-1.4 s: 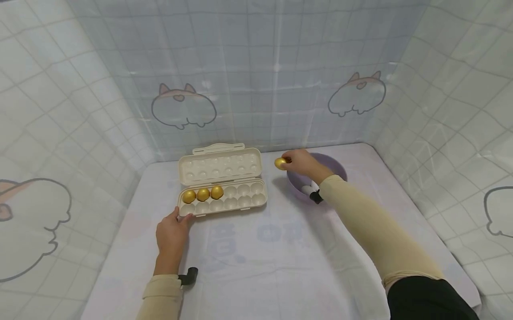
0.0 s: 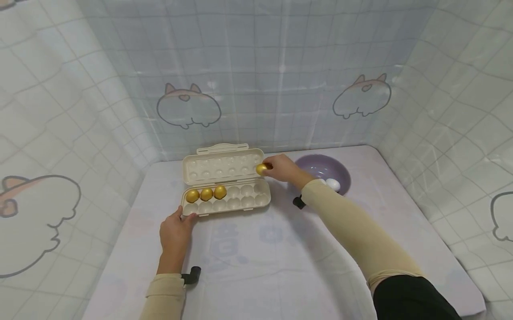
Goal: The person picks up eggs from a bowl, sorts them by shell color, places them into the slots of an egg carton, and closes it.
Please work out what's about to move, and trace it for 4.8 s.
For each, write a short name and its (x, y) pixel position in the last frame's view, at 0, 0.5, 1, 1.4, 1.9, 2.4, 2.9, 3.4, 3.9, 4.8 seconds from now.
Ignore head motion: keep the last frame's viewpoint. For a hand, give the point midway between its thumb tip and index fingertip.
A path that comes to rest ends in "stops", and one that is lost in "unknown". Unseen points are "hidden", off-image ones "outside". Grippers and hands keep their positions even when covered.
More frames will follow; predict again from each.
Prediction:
golden egg: (261, 168) (252, 172) (241, 180) (236, 186) (233, 190) stops
right hand: (255, 171) (245, 174) (234, 182) (229, 189) (227, 193) (227, 194) (227, 193) (231, 187) (271, 165) (321, 180)

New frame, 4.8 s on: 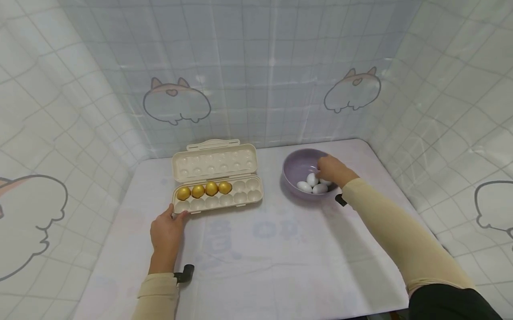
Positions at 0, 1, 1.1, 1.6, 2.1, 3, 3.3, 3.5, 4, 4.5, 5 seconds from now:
white egg: (325, 180) (321, 177) (321, 176) (321, 168) (303, 155) (269, 157) (261, 160) (255, 162) (241, 169) (223, 178) (208, 186)
right hand: (313, 176) (314, 179) (315, 177) (314, 168) (296, 154) (260, 157) (251, 160) (246, 162) (231, 169) (212, 178) (197, 188)

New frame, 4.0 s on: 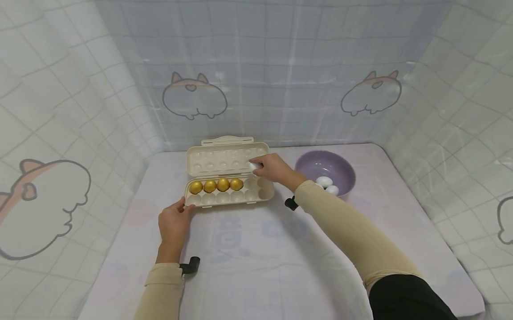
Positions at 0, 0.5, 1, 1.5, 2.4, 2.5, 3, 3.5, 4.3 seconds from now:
white egg: (254, 166) (236, 174) (221, 181) (210, 189) (196, 196) (196, 196) (189, 197) (190, 200) (193, 200)
right hand: (244, 166) (225, 174) (210, 183) (198, 190) (185, 196) (184, 196) (178, 197) (181, 199) (206, 180)

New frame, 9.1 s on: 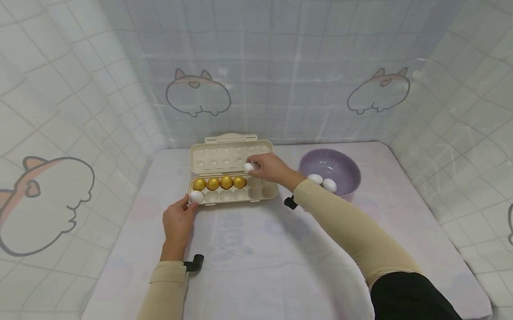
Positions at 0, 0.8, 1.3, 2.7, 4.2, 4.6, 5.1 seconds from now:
white egg: (249, 167) (232, 177) (221, 183) (209, 196) stops
right hand: (240, 169) (222, 179) (211, 186) (201, 194) (249, 163) (282, 157) (305, 166)

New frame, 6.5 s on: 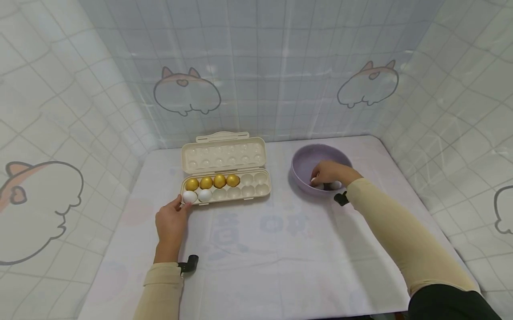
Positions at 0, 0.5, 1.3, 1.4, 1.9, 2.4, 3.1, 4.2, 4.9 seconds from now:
white egg: (316, 181) (314, 173) (296, 158) (293, 158) (277, 159) (264, 162) (245, 171) (218, 188) (216, 194)
right hand: (305, 183) (303, 171) (285, 156) (282, 156) (267, 161) (255, 165) (234, 173) (206, 190) (204, 195)

